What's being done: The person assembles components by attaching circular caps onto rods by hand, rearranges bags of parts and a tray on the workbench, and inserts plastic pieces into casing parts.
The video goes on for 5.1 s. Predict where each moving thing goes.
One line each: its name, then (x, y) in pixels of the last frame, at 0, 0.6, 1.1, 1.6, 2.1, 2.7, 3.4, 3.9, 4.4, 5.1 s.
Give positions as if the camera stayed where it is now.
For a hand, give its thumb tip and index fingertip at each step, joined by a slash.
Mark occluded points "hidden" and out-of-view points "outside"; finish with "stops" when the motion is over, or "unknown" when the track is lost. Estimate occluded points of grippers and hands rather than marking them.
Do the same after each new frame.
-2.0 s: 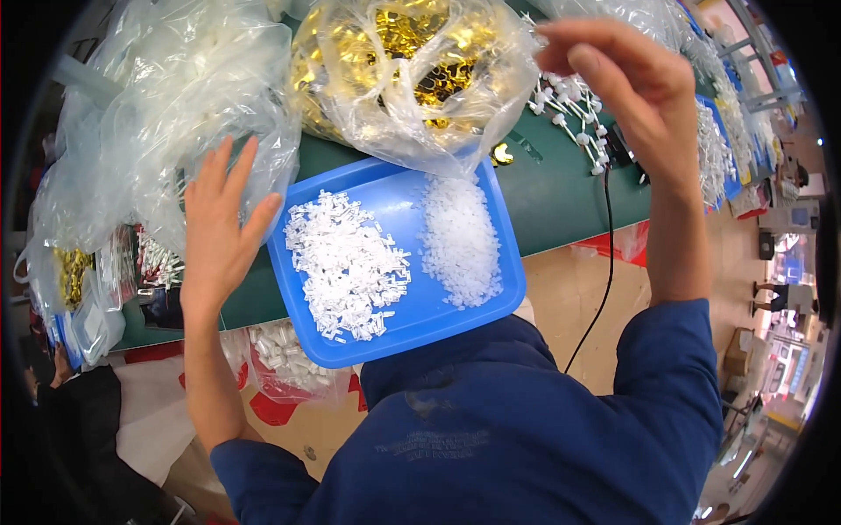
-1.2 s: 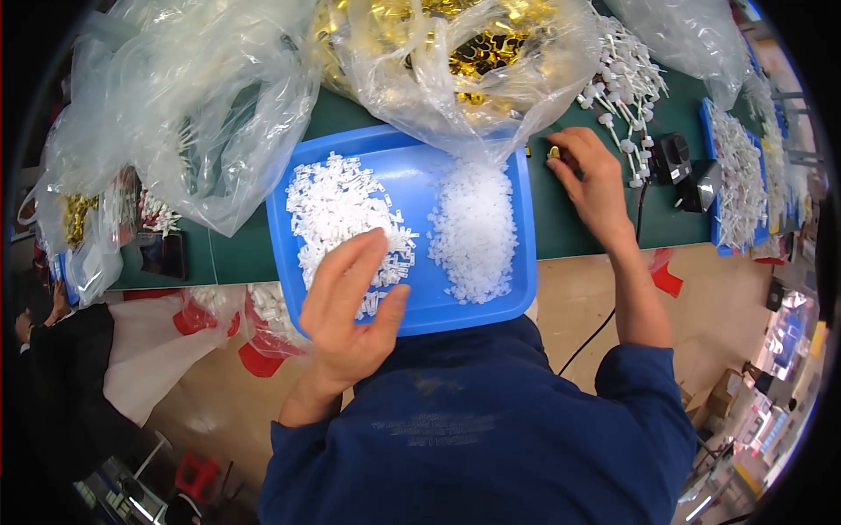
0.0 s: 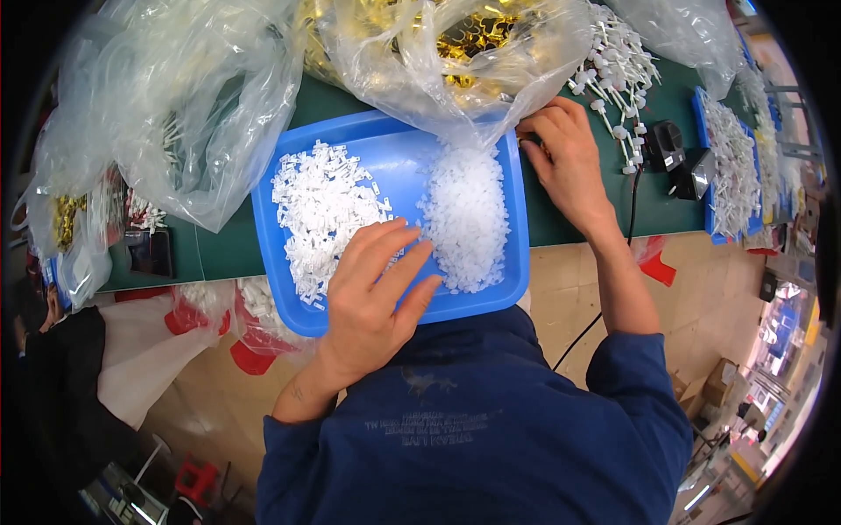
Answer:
gold casing with black interior: (458, 217) (412, 280) (360, 260) (367, 247) (376, 240) (376, 242) (380, 242) (382, 242) (365, 229) (343, 223)
small white plastic insert: hidden hidden hidden (396, 195) (338, 249) (341, 264) (344, 255) (346, 249) hidden hidden
left hand: (427, 281)/(428, 249) (387, 300)/(389, 267) (332, 290)/(330, 249) (333, 278)/(333, 240) (352, 270)/(345, 234) (356, 271)/(349, 237) (350, 273)/(350, 246) (343, 267)/(351, 245) (332, 270)/(327, 237) (312, 250)/(315, 219)
right hand: (528, 149)/(525, 129) (428, 284)/(413, 262) (402, 200)/(388, 191) (410, 195)/(407, 192) (356, 252)/(349, 248) (359, 252)/(354, 251) (361, 258)/(351, 251) (366, 256)/(354, 240) (360, 247)/(345, 217) (381, 228)/(353, 226)

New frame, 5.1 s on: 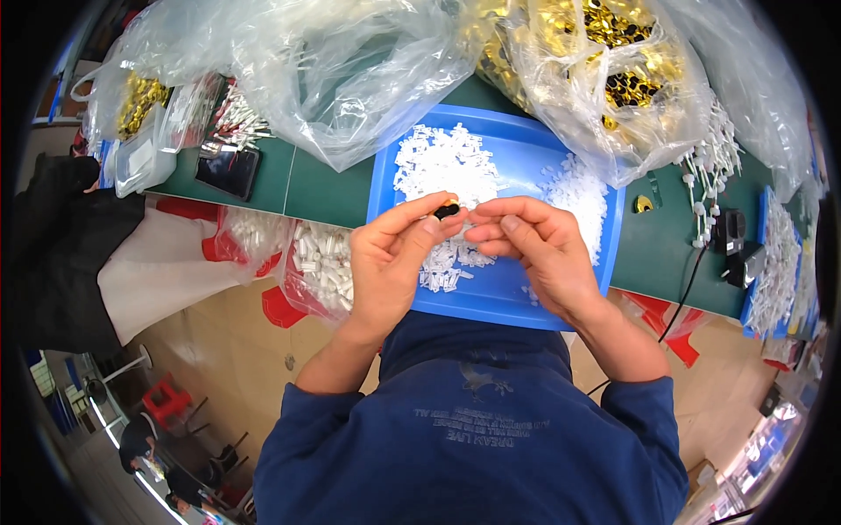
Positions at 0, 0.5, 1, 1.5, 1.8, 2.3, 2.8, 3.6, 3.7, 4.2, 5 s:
gold casing with black interior: (447, 209) (471, 226) (489, 236) (487, 233) (477, 221) (476, 223) (479, 221) stops
small white plastic insert: hidden (496, 216) (488, 220) (484, 217) (493, 221) (478, 224) (479, 224) (479, 221) (479, 221) (475, 223) (482, 218)
left hand: (434, 219)/(444, 192) (464, 231)/(472, 211) (482, 227)/(488, 222) (477, 228)/(483, 215) (469, 232)/(481, 207) (472, 236)/(482, 202) (475, 236)/(485, 206) (475, 232)/(484, 210) (476, 231)/(482, 205) (470, 227)/(480, 210) (470, 226)/(482, 201)
right hand: (504, 222)/(476, 211) (505, 214)/(494, 195) (503, 216)/(501, 200) (502, 214)/(505, 207) (509, 221)/(512, 217) (498, 222)/(503, 220) (493, 221)/(502, 220) (490, 221)/(501, 222) (490, 220)/(501, 220) (484, 223)/(494, 228) (495, 215)/(504, 217)

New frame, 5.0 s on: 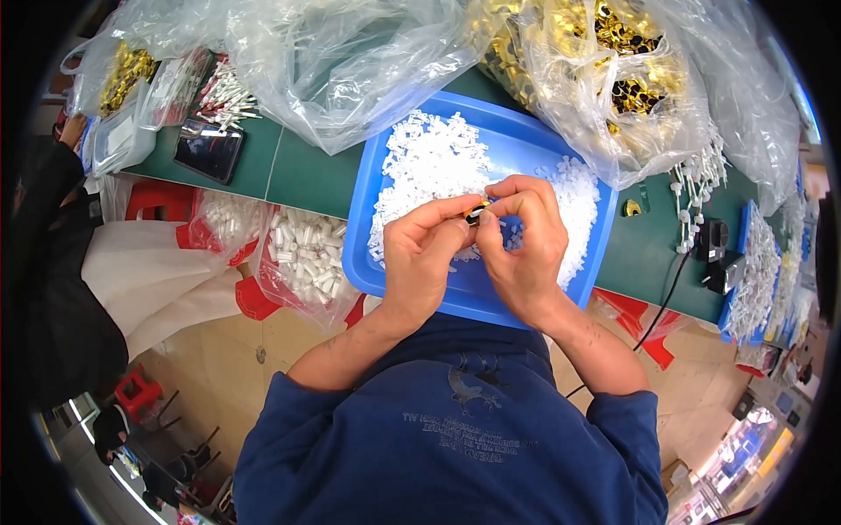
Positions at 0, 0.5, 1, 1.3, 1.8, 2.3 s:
left hand: (465, 220)/(478, 196) (471, 216)/(478, 198) (462, 209)/(468, 183) (474, 223)/(474, 191) (453, 201)/(472, 181) (456, 201)/(470, 182)

